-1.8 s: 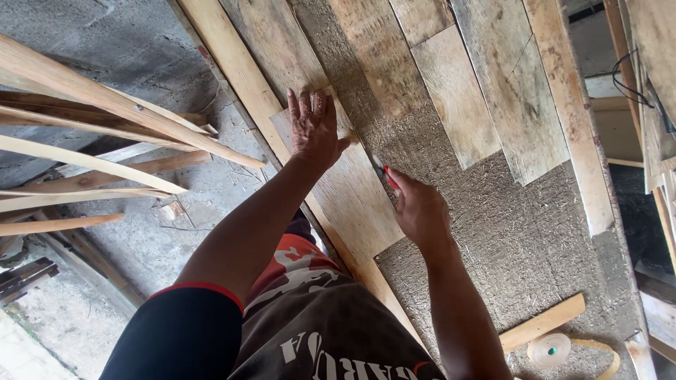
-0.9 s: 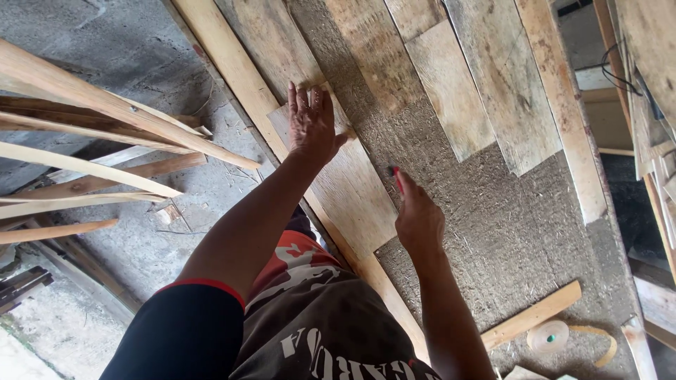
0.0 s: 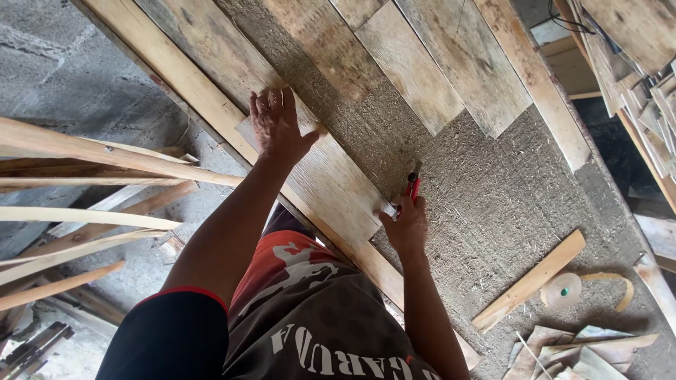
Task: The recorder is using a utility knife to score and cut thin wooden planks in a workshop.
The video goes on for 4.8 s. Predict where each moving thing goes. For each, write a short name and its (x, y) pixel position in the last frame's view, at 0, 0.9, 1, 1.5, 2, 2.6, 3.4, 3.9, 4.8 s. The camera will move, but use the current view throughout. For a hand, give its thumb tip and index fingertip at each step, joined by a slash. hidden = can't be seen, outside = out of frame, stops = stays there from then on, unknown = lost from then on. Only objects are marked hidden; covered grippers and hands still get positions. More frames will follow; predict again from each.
red utility knife: (413, 187) (428, 190) (450, 199) (473, 285) (450, 299) (486, 294) (548, 308) (565, 333) outside
wide pale wooden plank: (320, 177) (341, 157) (362, 152) (509, 196) (489, 218) (472, 217) (535, 260) stops
left hand: (320, 134)/(283, 85) (288, 90)/(263, 72) (279, 88)/(260, 71) (309, 117)/(310, 118) (317, 126)/(319, 120) (379, 165)/(380, 162) (432, 243)/(448, 223) (403, 252)/(429, 220) (430, 245)/(442, 209)
right hand: (375, 214)/(396, 203) (414, 214)/(413, 213) (433, 224)/(433, 221) (472, 280)/(471, 279) (449, 296)/(448, 295) (462, 296)/(460, 296) (524, 302)/(526, 301) (541, 319)/(547, 328) outside

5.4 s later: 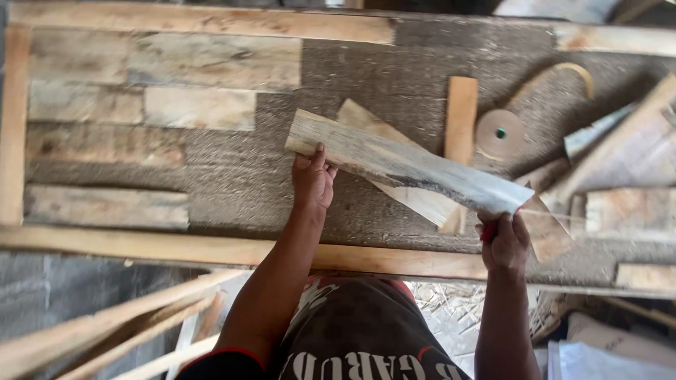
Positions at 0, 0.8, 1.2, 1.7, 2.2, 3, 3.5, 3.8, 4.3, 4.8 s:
red utility knife: (490, 229) (364, 158) (358, 152) (354, 151) (352, 149) (387, 131) (347, 182) (350, 174) (353, 170) (355, 170)
narrow gray-streaked wooden plank: (407, 164) (294, 182) (290, 178) (286, 174) (282, 176) (325, 173) (342, 167) (355, 165) stops
left hand: (322, 144)/(319, 141) (251, 180)/(247, 181) (247, 179)/(248, 178) (247, 177)/(248, 176) (241, 176)/(243, 175) (275, 181)/(272, 176) (282, 174)/(271, 165) (336, 179)/(341, 163) stops
right hand: (510, 212)/(500, 203) (363, 203)/(360, 168) (354, 181)/(353, 169) (351, 180)/(350, 168) (353, 170)/(347, 167) (389, 152)/(380, 147) (355, 198)/(351, 168) (356, 199)/(354, 164) (359, 194)/(358, 162) (358, 191)/(359, 163)

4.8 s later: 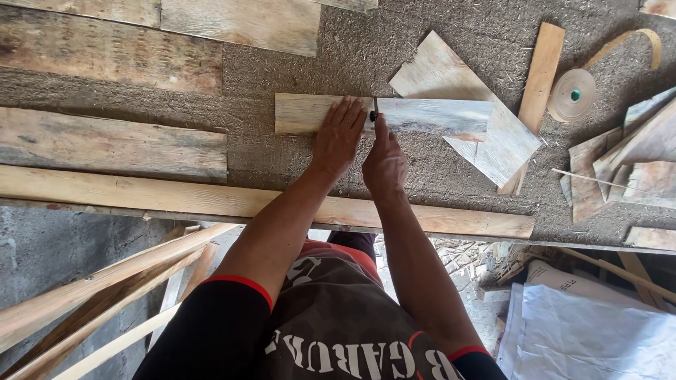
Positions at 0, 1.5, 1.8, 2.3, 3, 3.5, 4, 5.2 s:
red utility knife: (376, 122) (374, 141) (375, 149) (378, 161) (382, 158) (382, 140) (380, 140) (373, 124)
left hand: (355, 131)/(363, 108) (366, 130)/(363, 106) (366, 135)/(363, 110) (371, 144)/(371, 113) (360, 149)/(363, 111) (361, 147)/(363, 110) (361, 148)/(363, 111) (362, 139)/(363, 111)
right hand: (378, 148)/(382, 115) (384, 160)/(377, 138) (381, 170)/(380, 144) (380, 173)/(384, 153) (383, 170)/(389, 149) (381, 152)/(390, 131) (380, 151)/(388, 132) (376, 145)/(376, 123)

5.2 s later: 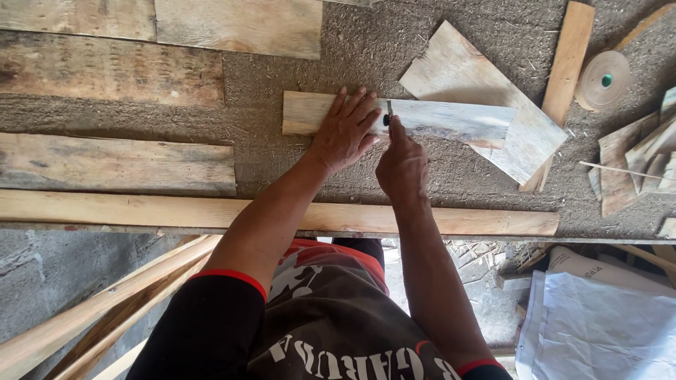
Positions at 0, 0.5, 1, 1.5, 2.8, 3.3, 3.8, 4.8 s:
red utility knife: (390, 123) (387, 134) (386, 146) (385, 157) (386, 122) (382, 119) (376, 120) (373, 144)
right hand: (395, 145)/(393, 122) (392, 158)/(391, 130) (390, 171)/(391, 141) (388, 181)/(389, 153) (385, 142)/(390, 114) (389, 140)/(386, 114) (381, 148)/(382, 119) (381, 170)/(379, 144)

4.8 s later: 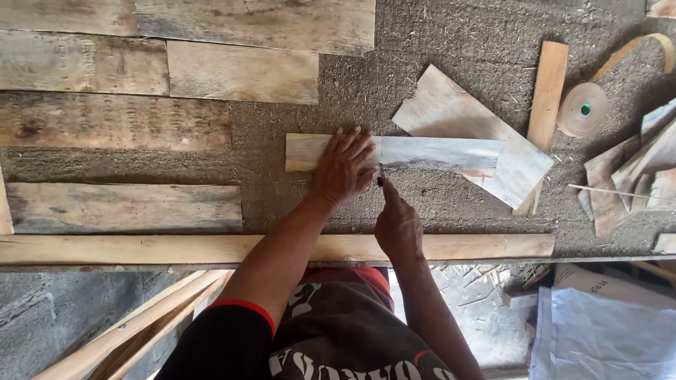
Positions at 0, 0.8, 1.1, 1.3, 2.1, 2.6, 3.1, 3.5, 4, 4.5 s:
red utility knife: (381, 183) (387, 161) (386, 164) (384, 159) (384, 169) (392, 207) (409, 211) stops
narrow gray-streaked wooden plank: (394, 153) (394, 153) (394, 153) (394, 153) (394, 153) (394, 153) (388, 156) (396, 165) (394, 172) (436, 161)
left hand: (378, 169)/(373, 142) (376, 171)/(373, 143) (376, 172)/(373, 145) (376, 171)/(372, 144) (375, 169)/(373, 143) (374, 165)/(371, 139) (366, 167)/(368, 128) (377, 173)/(373, 151) (370, 164)/(359, 153) (371, 160)/(362, 162)
right hand: (388, 204)/(385, 180) (387, 176)/(391, 155) (384, 179)/(389, 156) (385, 180)/(388, 154) (391, 194)/(387, 167) (398, 220)/(397, 207) (406, 156)/(412, 137) (412, 155)/(408, 156) (397, 164)/(395, 159) (404, 152)/(403, 154)

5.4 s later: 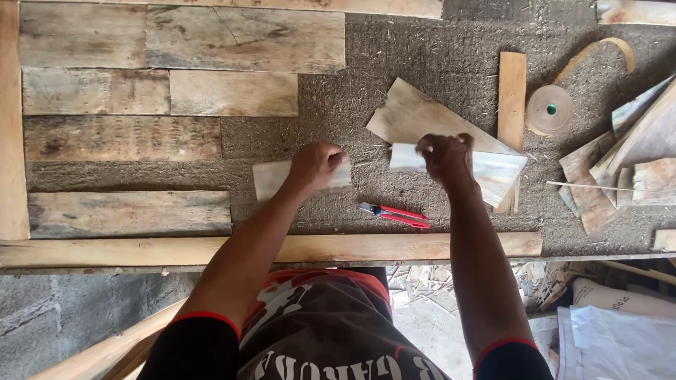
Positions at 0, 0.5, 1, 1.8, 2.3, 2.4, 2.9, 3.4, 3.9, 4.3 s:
red utility knife: (397, 215) (388, 220) (377, 194) (377, 156) (367, 146) (367, 147) (364, 179) (363, 147) (366, 149) (368, 153)
short pale wooden plank piece: (300, 177) (308, 154) (312, 152) (322, 145) stops
left hand: (344, 159)/(341, 163) (348, 133)/(349, 132) (347, 173)/(345, 127) (359, 161)/(359, 143) (360, 161)/(361, 139) (360, 161)/(360, 138) (359, 158)/(360, 141) (361, 160)/(360, 140) (365, 155)/(366, 134) (366, 151)/(369, 135)
right hand: (419, 151)/(417, 150) (389, 230)/(393, 212) (381, 198)/(388, 195) (383, 163)/(379, 146) (379, 167)/(376, 141) (382, 167)/(376, 142) (383, 188)/(372, 170) (375, 156)/(374, 141) (377, 163)/(374, 148) (385, 174)/(377, 150)

